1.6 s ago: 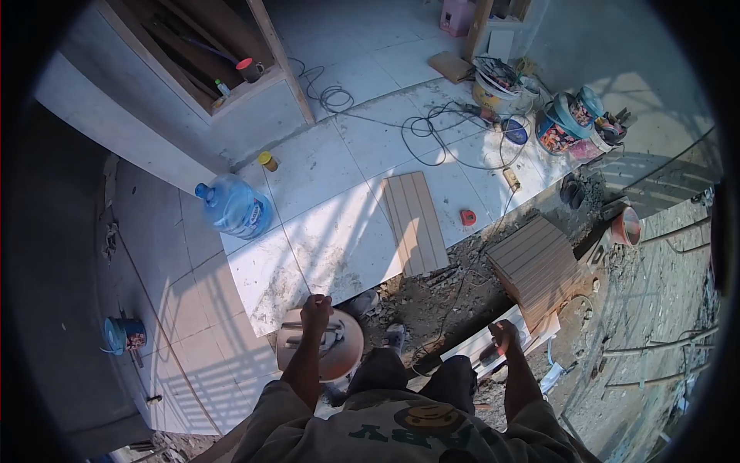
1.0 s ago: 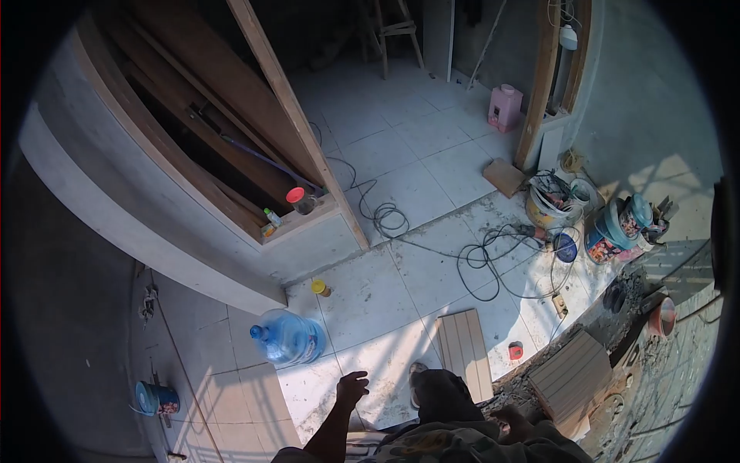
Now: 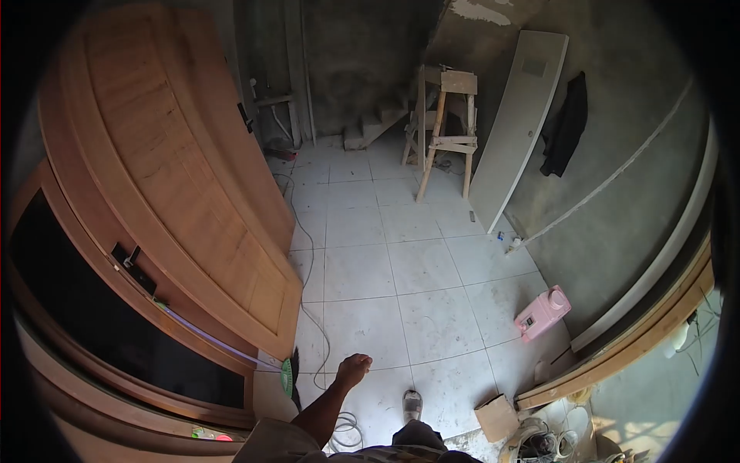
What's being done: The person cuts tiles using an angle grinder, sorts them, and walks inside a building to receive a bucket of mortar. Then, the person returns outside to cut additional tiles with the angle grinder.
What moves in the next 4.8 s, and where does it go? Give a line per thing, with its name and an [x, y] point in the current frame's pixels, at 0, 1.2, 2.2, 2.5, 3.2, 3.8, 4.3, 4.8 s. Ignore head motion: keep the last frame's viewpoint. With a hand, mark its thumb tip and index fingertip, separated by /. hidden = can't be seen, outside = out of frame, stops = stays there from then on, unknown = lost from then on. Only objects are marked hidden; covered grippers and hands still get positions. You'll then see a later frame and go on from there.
left hand: [369, 363]/[366, 363] [322, 197]/[322, 200] [300, 142]/[301, 144] [298, 139]/[299, 140] [290, 125]/[291, 127] stops
right hand: [473, 435]/[476, 437] [400, 182]/[403, 183] [341, 133]/[344, 132] [317, 117]/[319, 118] [300, 118]/[302, 118] [297, 120]/[299, 120] stops

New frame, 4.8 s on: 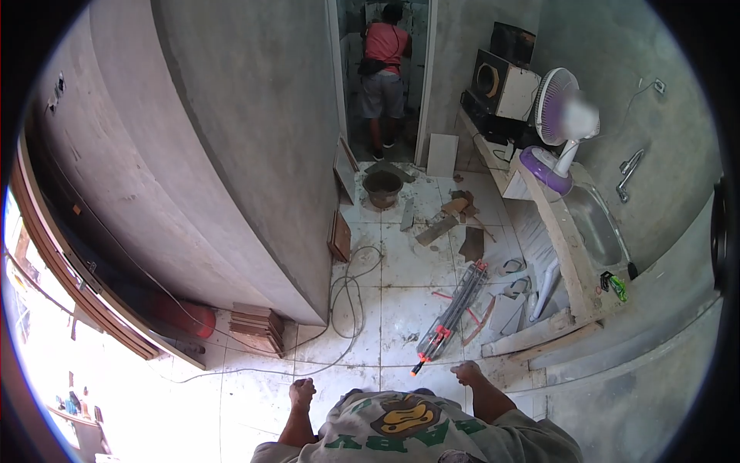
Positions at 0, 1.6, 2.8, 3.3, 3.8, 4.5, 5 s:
dark mortar bucket: [383, 188] [383, 188] [383, 188] [408, 192] [443, 199] [395, 329] [319, 391]
left hand: [310, 380]/[311, 383] [352, 209]/[354, 213] [362, 187]/[363, 188] [417, 175]/[423, 172] [445, 176]/[443, 180] [481, 253]/[477, 261] [446, 355]/[445, 356]
right hand: [452, 368]/[457, 378] [459, 211]/[463, 216] [418, 190]/[422, 198] [440, 180]/[442, 191] [419, 221]/[418, 233] [429, 322]/[421, 323] [292, 401]/[293, 401]

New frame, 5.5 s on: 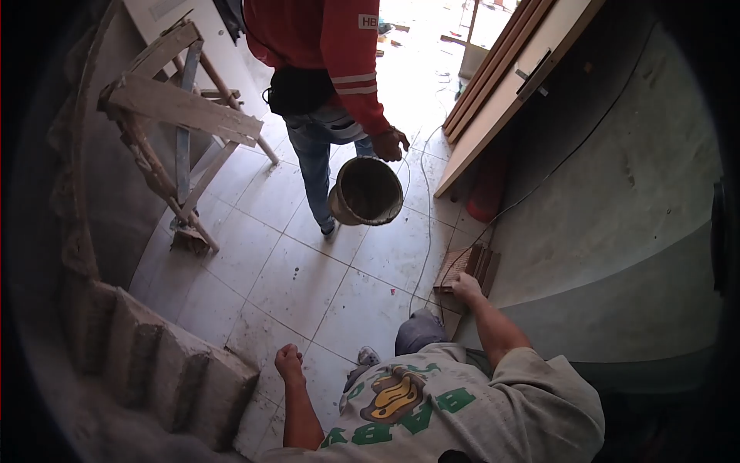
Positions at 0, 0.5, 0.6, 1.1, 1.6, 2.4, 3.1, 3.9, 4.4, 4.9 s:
left hand: [291, 348]/[291, 348] [297, 224]/[296, 228] [296, 211]/[295, 215] [312, 128]/[312, 131] [353, 61]/[350, 63] [401, 20]/[400, 23] [424, 12]/[424, 14] [458, 23]/[458, 25] [475, 19]/[474, 19] [477, 19]/[477, 20]
right hand: [455, 282]/[457, 282] [437, 253]/[438, 257] [426, 214]/[428, 219] [414, 123]/[418, 129] [428, 80]/[429, 84] [444, 54]/[445, 55] [461, 35]/[462, 37] [485, 25]/[486, 27] [486, 17]/[487, 18] [488, 21]/[489, 21]

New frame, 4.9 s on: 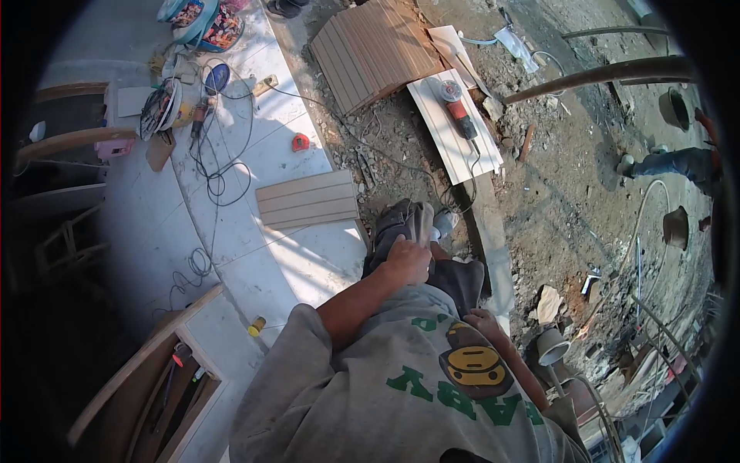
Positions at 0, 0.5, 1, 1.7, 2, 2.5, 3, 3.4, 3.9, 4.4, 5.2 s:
red and black angle grinder: [458, 112] [458, 112] [458, 112] [454, 108] [454, 105] [489, 132] [507, 154] [507, 145] [499, 138] [511, 150] [502, 160]
left hand: [424, 270]/[418, 265] [425, 260]/[414, 261] [483, 252]/[473, 255] [470, 145]/[463, 143] [479, 157]/[471, 152] [492, 152]/[471, 147] [519, 178]/[494, 169] [516, 167]/[507, 161] [510, 160]/[494, 154] [521, 172]/[501, 165] [507, 177]/[501, 174]
right hand: [465, 319]/[468, 325] [489, 301]/[487, 300] [541, 269]/[533, 265] [454, 123]/[466, 106] [452, 118]/[463, 105] [493, 134]/[480, 129] [511, 151]/[503, 150] [514, 140]/[502, 139] [508, 135]/[497, 135] [519, 146]/[509, 147] [507, 164]/[495, 165]

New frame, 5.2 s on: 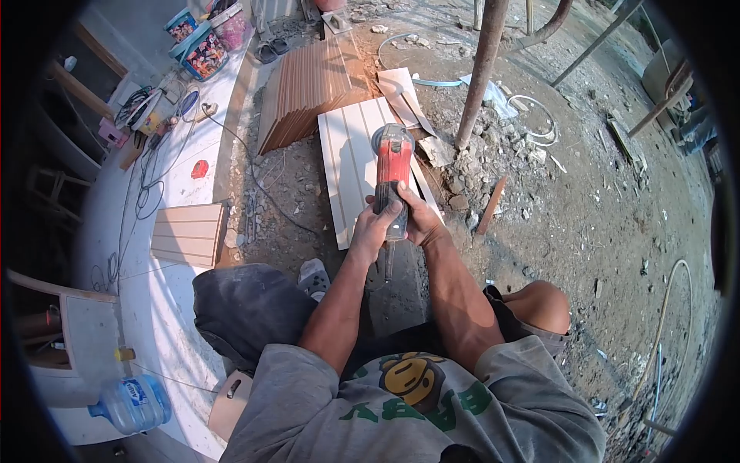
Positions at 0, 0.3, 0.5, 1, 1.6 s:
red and black angle grinder: [393, 176] [406, 171] [421, 161] [384, 135] [368, 105]
left hand: [396, 203]/[400, 211] [398, 198]/[404, 218] [406, 190]/[390, 214] [346, 190]/[324, 193] [346, 176]/[344, 176]
right hand: [401, 182]/[383, 190] [402, 198]/[383, 200] [409, 189]/[403, 182] [377, 163]/[394, 155] [364, 125]/[380, 122]

